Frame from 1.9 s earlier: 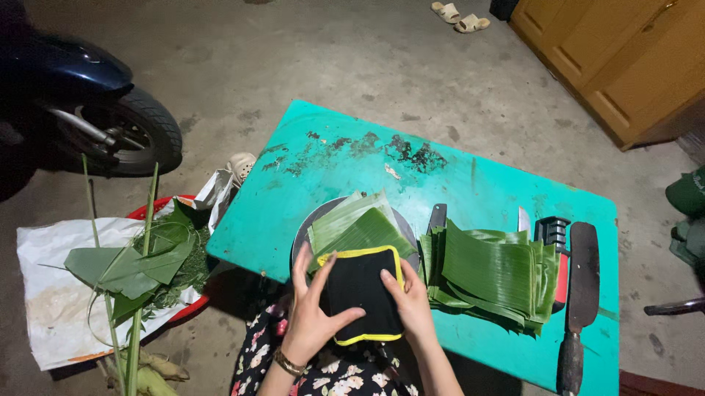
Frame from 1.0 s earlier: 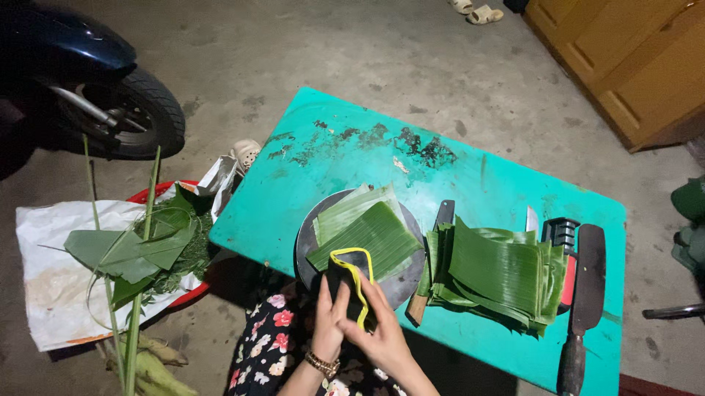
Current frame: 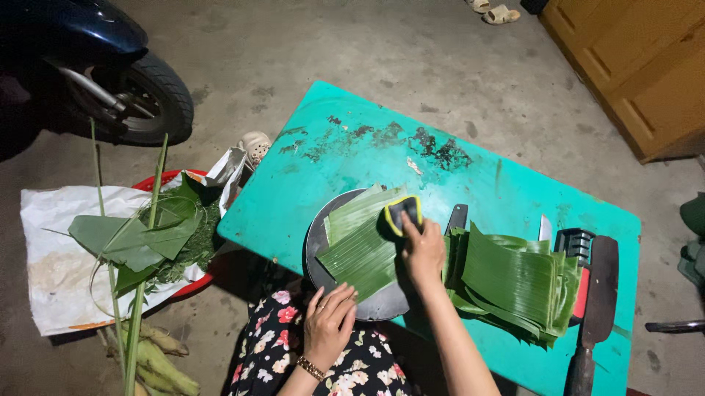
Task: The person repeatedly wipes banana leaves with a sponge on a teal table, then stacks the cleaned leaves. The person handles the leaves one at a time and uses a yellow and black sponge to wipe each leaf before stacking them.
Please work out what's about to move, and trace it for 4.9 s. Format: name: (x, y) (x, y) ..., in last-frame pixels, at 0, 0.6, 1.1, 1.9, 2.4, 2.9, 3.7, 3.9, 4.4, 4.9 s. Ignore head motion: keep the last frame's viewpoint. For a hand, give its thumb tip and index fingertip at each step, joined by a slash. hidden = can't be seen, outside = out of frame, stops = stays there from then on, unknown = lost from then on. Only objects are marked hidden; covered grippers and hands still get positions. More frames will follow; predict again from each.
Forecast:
black sponge cloth with yellow trim: (402, 216) (352, 243) (394, 220) (400, 222) (436, 231) (407, 230) (404, 243) (411, 239) (342, 223) (336, 249)
cut banana leaf piece: (363, 257) (389, 244) (370, 263) (368, 261) (339, 225) (556, 277) (508, 271) stops
cut banana leaf piece: (352, 216) (352, 216) (352, 216) (352, 216) (352, 216) (352, 216) (352, 216) (352, 216) (376, 239) (375, 234)
left hand: (353, 308)/(355, 300) (351, 310)/(352, 299) (317, 270)/(306, 255) (339, 279)/(326, 266) (292, 269)/(280, 253) (480, 268)/(474, 246) (363, 293)/(364, 281) (336, 296)/(335, 286) stops
right hand: (410, 245)/(402, 214) (364, 271)/(354, 244) (396, 246)/(395, 217) (403, 241)/(403, 219) (449, 234)/(435, 227) (436, 243)/(443, 246) (417, 242)/(415, 238) (413, 240)/(413, 233) (352, 247)/(347, 224) (345, 274)/(342, 247)

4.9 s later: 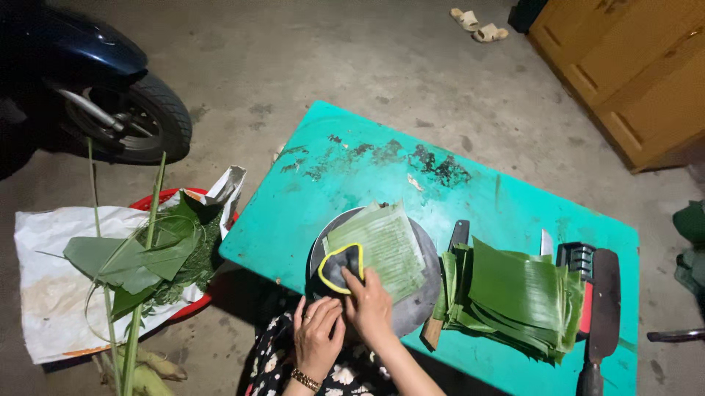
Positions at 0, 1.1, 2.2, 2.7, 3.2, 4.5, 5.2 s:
black sponge cloth with yellow trim: (340, 268) (404, 233) (396, 266) (333, 267) (408, 224) (355, 262) (341, 267)
cut banana leaf piece: (380, 253) (362, 275) (364, 268) (380, 260) (366, 273) (391, 276) (387, 276)
left hand: (342, 315)/(342, 306) (282, 296)/(316, 276) (352, 328)/(346, 306) (350, 328)/(346, 308) (346, 318)/(347, 302) (328, 273)/(328, 267) (317, 266)/(324, 276)
right hand: (350, 293)/(347, 267) (404, 251)/(404, 232) (400, 294)/(395, 270) (355, 294)/(347, 267) (412, 248)/(412, 227) (369, 290)/(358, 264) (356, 294)/(345, 270)

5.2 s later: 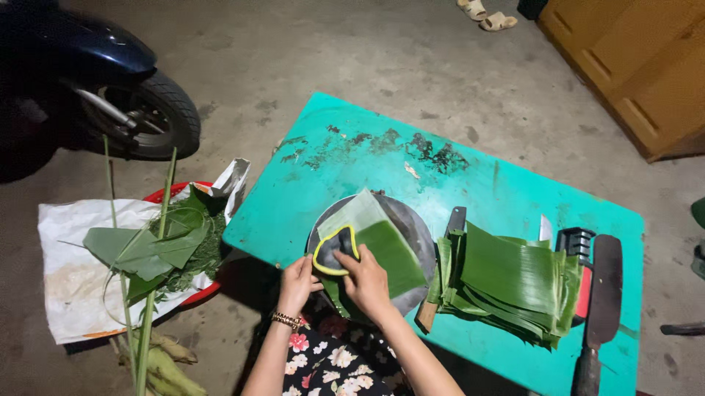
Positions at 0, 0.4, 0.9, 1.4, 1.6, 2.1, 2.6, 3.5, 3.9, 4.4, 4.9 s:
black sponge cloth with yellow trim: (335, 251) (342, 319) (313, 259) (329, 254) (339, 248) (410, 233) (405, 245) (394, 235) (404, 243) (346, 279) (329, 230)
cut banana leaf piece: (381, 260) (369, 267) (376, 270) (381, 269) (378, 266) (358, 274) (338, 232) (510, 276) stops
cut banana leaf piece: (355, 212) (355, 212) (355, 212) (355, 212) (355, 212) (355, 212) (355, 212) (355, 212) (355, 212) (366, 237) (370, 238)
left hand: (313, 250)/(321, 260) (313, 251)/(323, 259) (306, 253)/(319, 252) (316, 264)/(321, 253) (321, 267)/(325, 255) (317, 271)/(323, 263) (279, 250)/(262, 262) (447, 267)/(444, 239) (340, 307)/(339, 297) (342, 311)/(339, 304) (344, 309)/(341, 303)
right hand: (350, 276)/(339, 253) (368, 331)/(342, 318) (329, 288)/(315, 264) (342, 282)/(331, 258) (353, 275)/(343, 248) (408, 249)/(410, 231) (403, 252)/(407, 247) (398, 263)/(401, 246) (403, 257)/(409, 241) (359, 301)/(352, 274) (341, 256)/(330, 231)

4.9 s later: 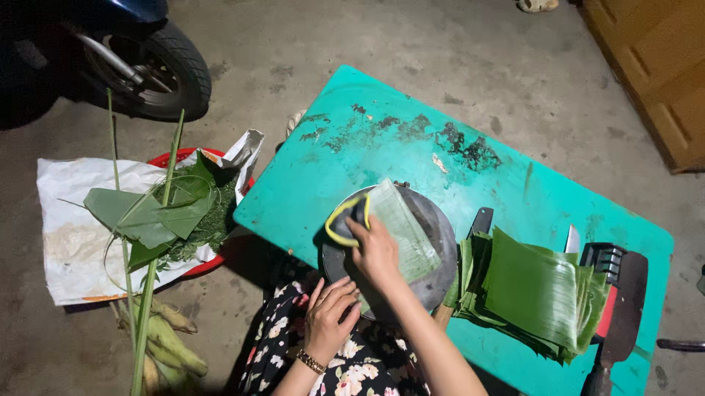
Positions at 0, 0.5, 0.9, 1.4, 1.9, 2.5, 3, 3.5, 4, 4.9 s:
black sponge cloth with yellow trim: (347, 220) (354, 254) (408, 191) (408, 239) (418, 234) (374, 192) (433, 189) (510, 220) (354, 252) (341, 234)
cut banana leaf piece: (394, 236) (390, 233) (376, 249) (374, 244) (372, 244) (368, 255) (378, 248) (390, 263) (403, 257) (399, 252)
left hand: (357, 305)/(355, 298) (357, 308)/(356, 300) (359, 303)/(356, 299) (358, 303)/(356, 300) (369, 306)/(369, 297) (369, 310)/(369, 300) (355, 306)/(363, 296) (323, 243)/(324, 238) (337, 248)/(336, 236) (333, 253)/(332, 242)
right hand: (357, 248)/(349, 222) (363, 279)/(356, 252) (410, 215)/(406, 191) (410, 271)/(403, 242) (419, 256)/(415, 235) (381, 218)/(375, 195) (431, 191)/(436, 179) (506, 218)/(500, 215) (367, 280)/(363, 254) (350, 261)/(347, 238)

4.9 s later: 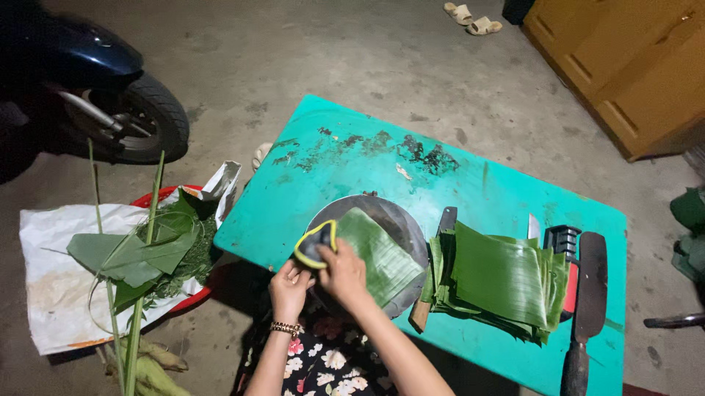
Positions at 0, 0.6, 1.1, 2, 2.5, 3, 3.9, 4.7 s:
black sponge cloth with yellow trim: (316, 244) (393, 219) (400, 248) (516, 371) (521, 378) (518, 382) (526, 374) (526, 371)
cut banana leaf piece: (372, 255) (350, 259) (347, 261) (456, 269) (474, 284) stops
stack of cut banana leaves: (500, 284) (500, 284) (500, 284) (500, 284) (500, 284) (500, 284) (490, 296) (487, 298)
left hand: (311, 264)/(309, 254) (310, 263)/(308, 255) (307, 265)/(305, 257) (389, 246)/(389, 238) (450, 237)/(444, 222) (455, 269)/(428, 222) (459, 274)/(432, 248) (456, 278)/(427, 249)
right hand: (327, 269)/(322, 247) (394, 248)/(391, 225) (403, 275)/(399, 251) (512, 366)/(520, 360) (519, 373)/(525, 372) (513, 384)/(526, 383) (513, 372)/(532, 368) (513, 370)/(533, 366)

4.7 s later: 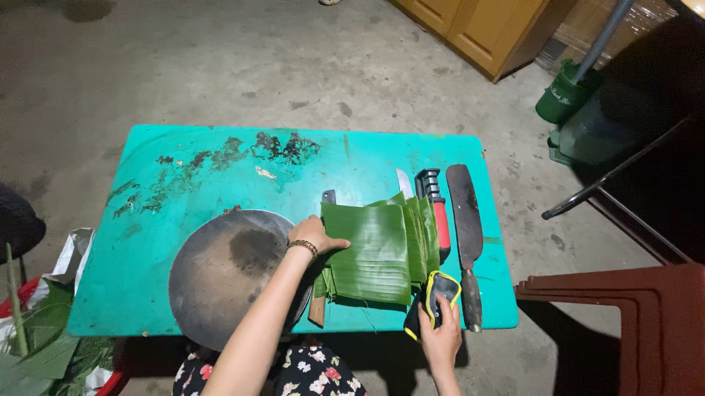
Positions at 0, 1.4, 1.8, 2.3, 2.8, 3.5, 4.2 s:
black sponge cloth with yellow trim: (435, 301) (387, 267) stops
cut banana leaf piece: (368, 252) hidden (252, 322) hidden hidden hidden (225, 257)
stack of cut banana leaves: (379, 253) (226, 266) (209, 294) (162, 255) (197, 268) (190, 280) (186, 255)
left hand: (348, 247)/(317, 230) (219, 291)/(174, 253) (212, 307)/(164, 270) (173, 285)/(126, 262) (194, 293)/(188, 279) (176, 305)/(189, 294) (193, 249)/(177, 238)
right hand: (421, 306)/(437, 294) (298, 275)/(352, 203) (273, 283)/(290, 213) (275, 258)/(288, 199) (283, 255)/(281, 236) (293, 273)/(290, 211) (257, 257)/(262, 225)

